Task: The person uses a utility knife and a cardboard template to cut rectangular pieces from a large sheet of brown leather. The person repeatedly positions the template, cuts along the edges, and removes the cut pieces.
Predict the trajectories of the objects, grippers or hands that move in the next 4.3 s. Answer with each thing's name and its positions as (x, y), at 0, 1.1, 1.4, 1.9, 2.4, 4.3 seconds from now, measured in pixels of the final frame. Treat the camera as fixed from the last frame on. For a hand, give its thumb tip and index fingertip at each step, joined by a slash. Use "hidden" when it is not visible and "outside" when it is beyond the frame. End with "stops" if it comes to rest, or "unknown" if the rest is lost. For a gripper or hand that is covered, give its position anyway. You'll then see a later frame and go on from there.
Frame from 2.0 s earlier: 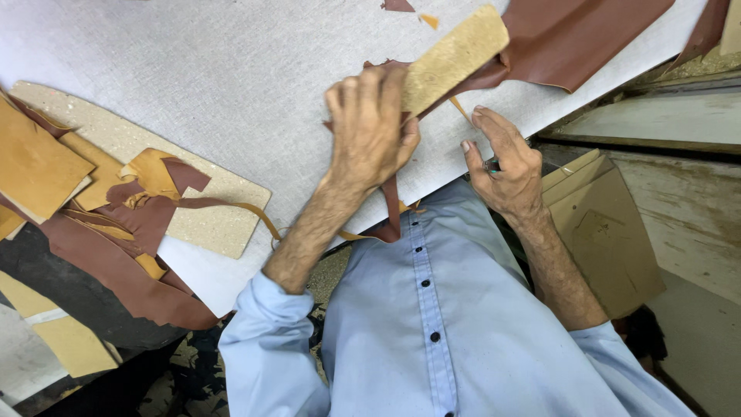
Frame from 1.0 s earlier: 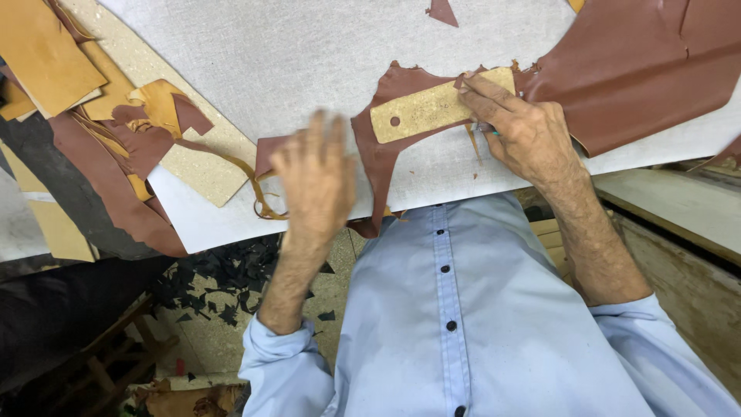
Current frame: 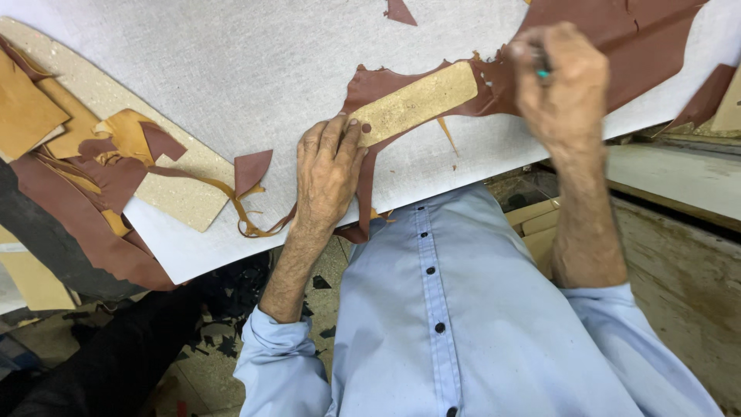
teal utility knife: (541, 67) (500, 98) (403, 97) (445, 99) (513, 97) (375, 177)
left hand: (363, 150)/(353, 124) (421, 163)/(395, 120) (474, 193)/(431, 126) (471, 209)/(426, 140) (446, 172)/(427, 117) (396, 142)/(460, 87)
right hand: (522, 46)/(518, 43) (513, 113)/(512, 82) (403, 109)/(390, 95) (388, 125)/(372, 112) (506, 93)/(510, 81) (379, 193)/(377, 172)

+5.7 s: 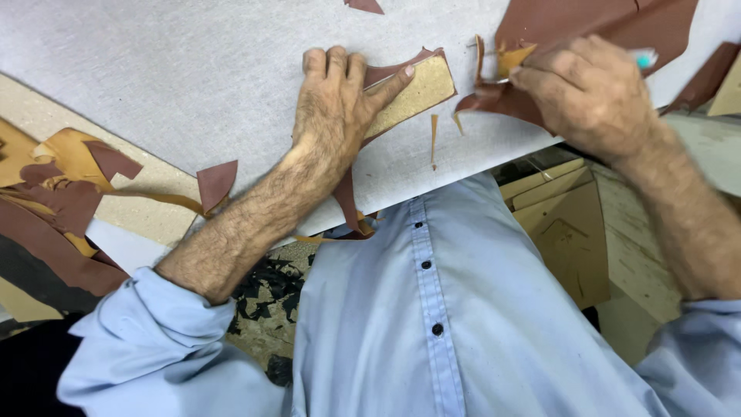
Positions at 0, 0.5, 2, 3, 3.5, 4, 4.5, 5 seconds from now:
narrow cardboard template: (405, 96) (394, 167) (389, 159) (541, 72) (717, 44) (740, 56) stops
teal utility knife: (591, 67) (464, 76) (424, 183) (592, 112) (722, 102) (654, 69) outside hidden
large brown leather sheet: (602, 29) (582, 28) (582, 28) (582, 28) (582, 28) (562, 28) (608, 56) (264, 31)
jagged brown leather offcut: (394, 70) (394, 70) (394, 70) (394, 70) (359, 56) hidden hidden hidden
left hand: (352, 125)/(406, 73) (390, 189)/(400, 161) (134, 239)/(64, 243) (343, 134)/(299, 110) (356, 82)/(356, 91) (456, 191)/(433, 124) (447, 100)/(468, 81) (255, 107)/(247, 86)
right hand: (530, 84)/(526, 74) (442, 78)/(466, 57) (397, 175)/(402, 154) (560, 91)/(566, 86) (720, 72)/outside (624, 53)/(634, 57) outside unknown

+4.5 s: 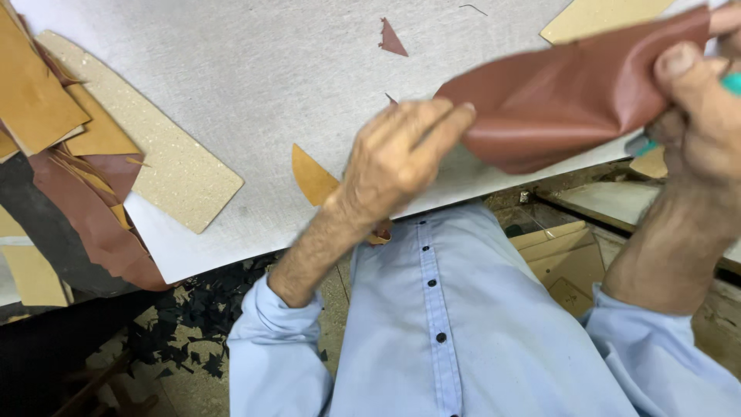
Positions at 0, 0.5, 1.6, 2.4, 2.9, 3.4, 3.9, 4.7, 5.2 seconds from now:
teal utility knife: (683, 116) hidden (555, 140) (595, 168) (500, 188) (514, 181) (623, 90) (553, 159) (471, 109)
large brown leather sheet: (567, 98) (312, 75) (391, 116) (377, 117) (367, 100) stops
wide labeled cardboard template: (602, 16) (602, 16) (602, 16) (602, 16) (602, 16) (602, 16) (586, 31) (453, 140) (387, 143)
left hand: (448, 126)/(464, 109) (294, 131)/(291, 112) (332, 200)/(336, 187) (484, 182)/(450, 109) (375, 164)/(314, 118) (389, 200)/(339, 146) (443, 215)/(399, 165) (361, 193)/(335, 173) (351, 199)/(334, 179)

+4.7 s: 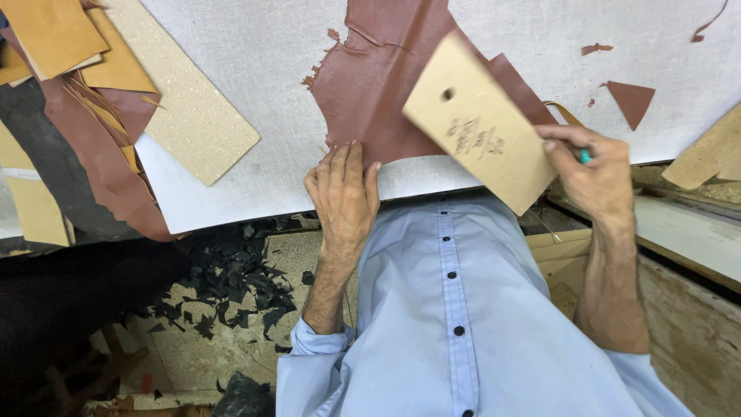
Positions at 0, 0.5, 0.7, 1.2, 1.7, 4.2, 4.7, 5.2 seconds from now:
teal utility knife: (584, 155) (507, 91) (536, 150) (522, 154) (525, 152) hidden (599, 58) (394, 100)
wide labeled cardboard template: (484, 122) (415, 116) (418, 117) (426, 118) (421, 120) (426, 112) stops
left hand: (379, 168)/(354, 143) (367, 172)/(352, 150) (364, 173)/(349, 153) (372, 178)/(355, 162) (371, 178)/(362, 170) (474, 196)/(476, 179) (473, 188)/(442, 125) (490, 216)/(460, 144)
right hand: (554, 143)/(546, 129) (496, 79)/(484, 63) (522, 130)/(516, 111) (509, 143)/(511, 114) (510, 143)/(508, 113) outside (583, 58)/(599, 33) (382, 112)/(359, 105)

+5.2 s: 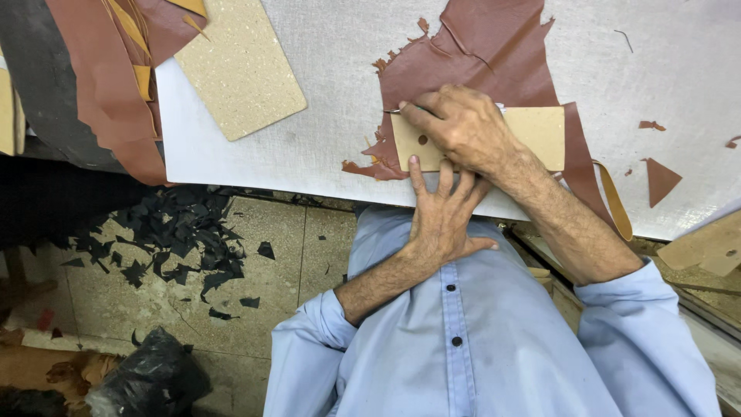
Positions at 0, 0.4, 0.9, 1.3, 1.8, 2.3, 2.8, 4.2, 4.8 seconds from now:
teal utility knife: (446, 110) (460, 122) (664, 142) (553, 126) (580, 243) (492, 227) (411, 212) (554, 188) (541, 181)
large brown leather sheet: (486, 64) (486, 64) (486, 64) (486, 64) (486, 64) (486, 64) (486, 64) (473, 61) outside
left hand: (493, 248)/(488, 173) (482, 257)/(472, 189) (478, 259)/(480, 174) (464, 174)/(506, 139) (465, 163)/(516, 133) (454, 133)/(515, 129) (440, 149)/(525, 132) (452, 68)/outside (450, 146)/(454, 65)
right hand: (428, 118)/(410, 103) (406, 140)/(394, 117) (602, 133)/(598, 120) (551, 139)/(562, 126) (576, 230)/(585, 219) (399, 167)/(405, 157) (411, 228)/(414, 208) (532, 175)/(561, 155) (515, 170)/(556, 144)

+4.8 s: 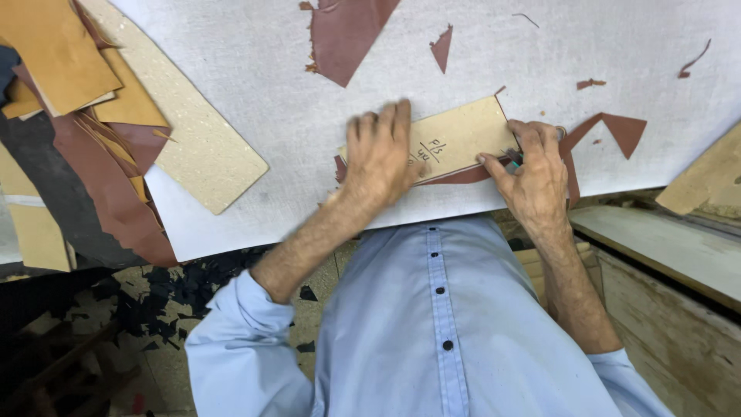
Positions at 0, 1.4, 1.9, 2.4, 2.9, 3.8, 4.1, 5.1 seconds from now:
teal utility knife: (511, 163) hidden (534, 147) (536, 156) (510, 159) (570, 234) (615, 136) hidden
large brown leather sheet: (350, 32) (386, 3) (453, 79) (438, 104) (438, 106) (456, 244) hidden hidden
wide labeled cardboard template: (431, 141) (245, 78) stops
brown leather triangle: (626, 132) (626, 132) (626, 132) (626, 132) (626, 132) (626, 132) (611, 119) hidden
left hand: (417, 157)/(390, 88) (348, 85)/(360, 67) (372, 104)/(386, 83) (423, 180)/(415, 134) (425, 177)/(412, 121) (429, 176)/(430, 145) (437, 55)/(437, 40) (492, 219)/(486, 200)

